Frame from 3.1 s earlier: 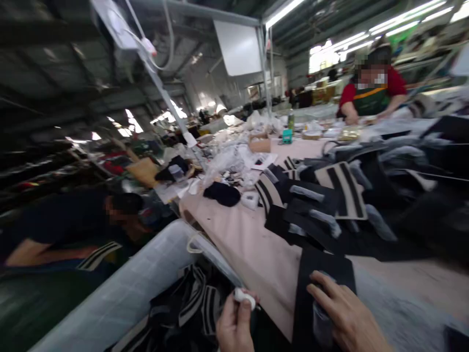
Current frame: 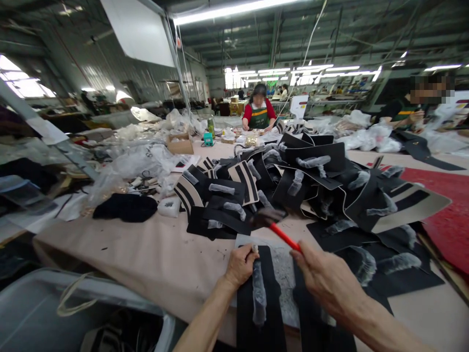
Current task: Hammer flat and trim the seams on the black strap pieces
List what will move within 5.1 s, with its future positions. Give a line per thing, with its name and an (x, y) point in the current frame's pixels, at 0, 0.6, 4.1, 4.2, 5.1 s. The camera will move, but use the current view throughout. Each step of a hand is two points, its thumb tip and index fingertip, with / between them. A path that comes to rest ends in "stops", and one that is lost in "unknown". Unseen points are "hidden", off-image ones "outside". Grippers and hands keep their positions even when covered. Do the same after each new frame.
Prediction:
claw hammer with red and black handle: (292, 244) (285, 266) (277, 246) stops
small white-wrapped punch tool: (254, 249) (253, 253) hidden (289, 257) (285, 250)
black panel with plastic-wrapped handle: (319, 318) (319, 318) (319, 318) (319, 318) (347, 276)
right hand: (293, 254)/(299, 262) (292, 267)/(295, 274) outside outside/(401, 351) (349, 287)/(342, 283)

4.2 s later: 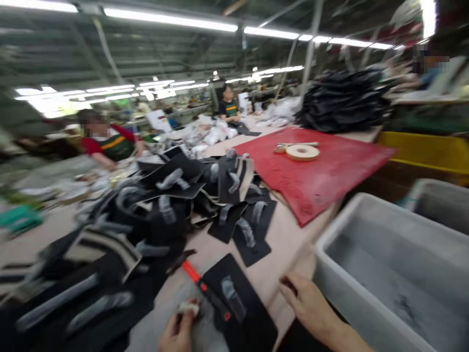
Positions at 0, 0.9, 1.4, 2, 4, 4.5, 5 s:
claw hammer with red and black handle: (202, 285) (202, 285) (202, 285) (202, 285) hidden hidden (239, 300)
small white-wrapped punch tool: (188, 308) (178, 309) (189, 290) (203, 273) hidden hidden (204, 287)
black panel with plastic-wrapped handle: (236, 305) (233, 294) (233, 303) (233, 309) hidden hidden (241, 322)
left hand: (194, 301)/(192, 300) (184, 303)/(184, 315) (191, 287)/(198, 288) (204, 271)/(209, 270) unknown
right hand: (283, 286)/(280, 287) (239, 278)/(235, 278) (223, 304)/(225, 279) (223, 305)/(225, 294) unknown

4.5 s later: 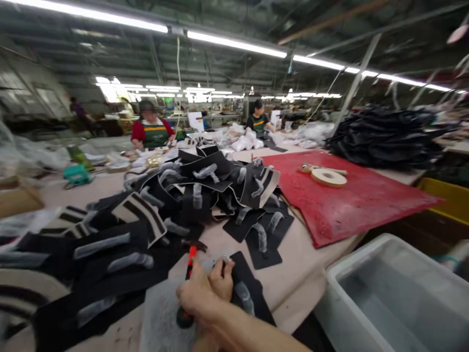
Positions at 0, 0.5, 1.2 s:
claw hammer with red and black handle: hidden (246, 280) (263, 253)
small white-wrapped punch tool: hidden (220, 271) (229, 261)

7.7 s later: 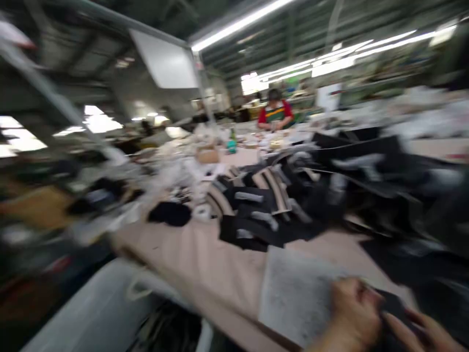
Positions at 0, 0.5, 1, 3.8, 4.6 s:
small white-wrapped punch tool: hidden hidden (324, 255) hidden (287, 252)
black panel with plastic-wrapped handle: hidden hidden (405, 283) hidden (434, 301)

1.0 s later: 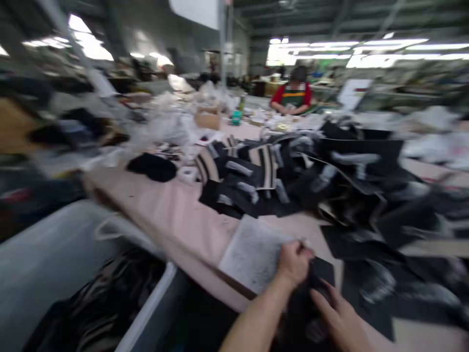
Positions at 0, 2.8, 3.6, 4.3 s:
small white-wrapped punch tool: (305, 244) hidden (268, 233) (304, 242)
black panel with plastic-wrapped handle: (374, 286) hidden (388, 304) (322, 301)
left hand: (301, 235)/(303, 241) (251, 247)/(251, 247) (273, 236)/(268, 235) (309, 246)/(305, 244)

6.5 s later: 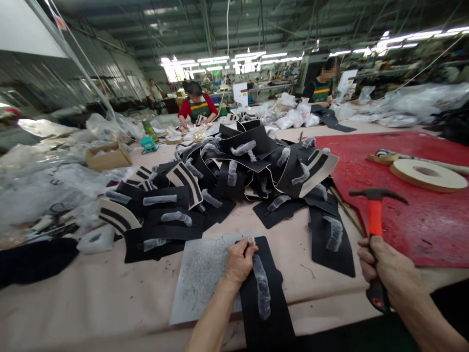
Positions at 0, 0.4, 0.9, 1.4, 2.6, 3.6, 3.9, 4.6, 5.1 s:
claw hammer with red and black handle: (322, 250) (287, 248) (292, 241) (298, 247) (308, 258) (308, 258) (308, 258) (305, 252) (317, 239)
small white-wrapped punch tool: (251, 242) (251, 241) (251, 242) (252, 241) (202, 229) (252, 239) (254, 240) (257, 244) (257, 242)
black panel with plastic-wrapped handle: (263, 290) (264, 290) (264, 289) (264, 288) (252, 268) (266, 279) (266, 279) (269, 292) (268, 288)
left hand: (254, 245)/(258, 246) (254, 246)/(257, 248) (254, 246)/(257, 248) (254, 247)/(258, 248) (209, 229)/(209, 228) (256, 241)/(258, 241) (257, 242)/(260, 241) (259, 248)/(264, 249) (259, 249)/(262, 249)

